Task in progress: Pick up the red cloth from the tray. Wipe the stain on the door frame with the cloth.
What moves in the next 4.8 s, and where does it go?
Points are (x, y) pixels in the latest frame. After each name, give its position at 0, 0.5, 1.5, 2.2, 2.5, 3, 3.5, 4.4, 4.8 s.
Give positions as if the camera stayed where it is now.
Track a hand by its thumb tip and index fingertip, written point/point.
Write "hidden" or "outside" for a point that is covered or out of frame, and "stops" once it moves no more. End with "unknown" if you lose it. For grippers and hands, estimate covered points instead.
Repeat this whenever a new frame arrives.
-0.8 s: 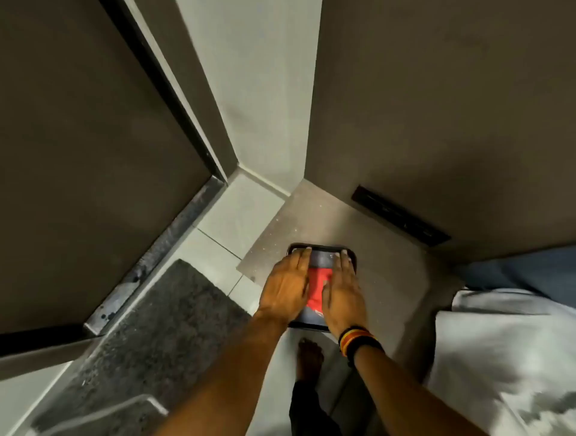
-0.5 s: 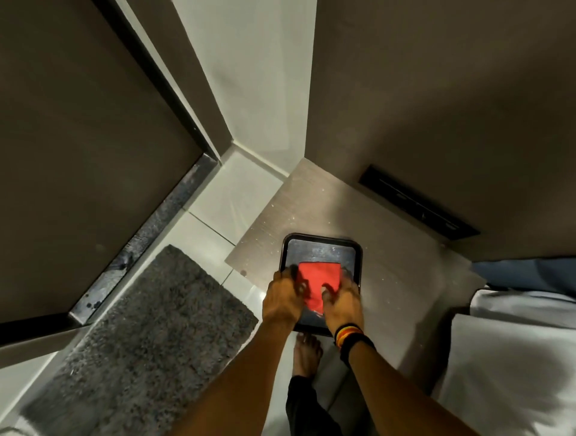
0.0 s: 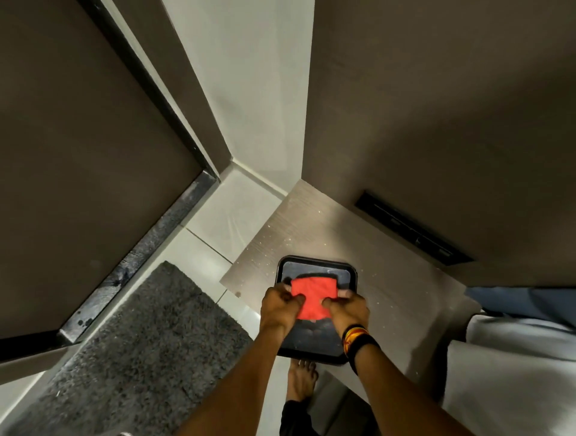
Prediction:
folded red cloth: (313, 298) (178, 153) hidden hidden hidden hidden hidden hidden hidden
left hand: (301, 300)/(297, 295) (159, 159)/(146, 133) unknown
right hand: (322, 301)/(329, 300) (207, 156)/(224, 139) unknown

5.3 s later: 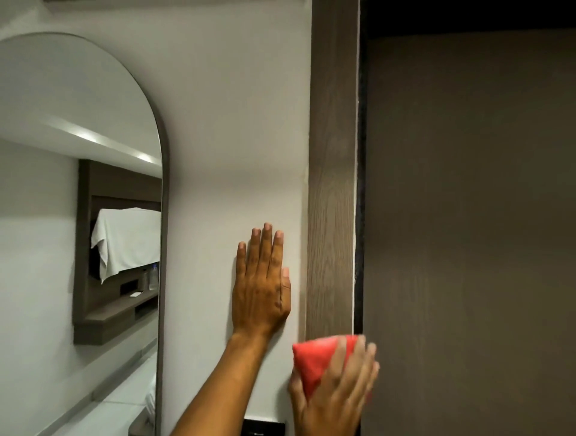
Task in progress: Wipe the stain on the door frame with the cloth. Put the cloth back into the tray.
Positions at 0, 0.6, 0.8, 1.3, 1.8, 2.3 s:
folded red cloth: (324, 363) outside outside outside hidden hidden
left hand: (281, 270)/(274, 233) outside outside outside unknown
right hand: (296, 366)/(344, 336) outside/(362, 423) outside outside unknown

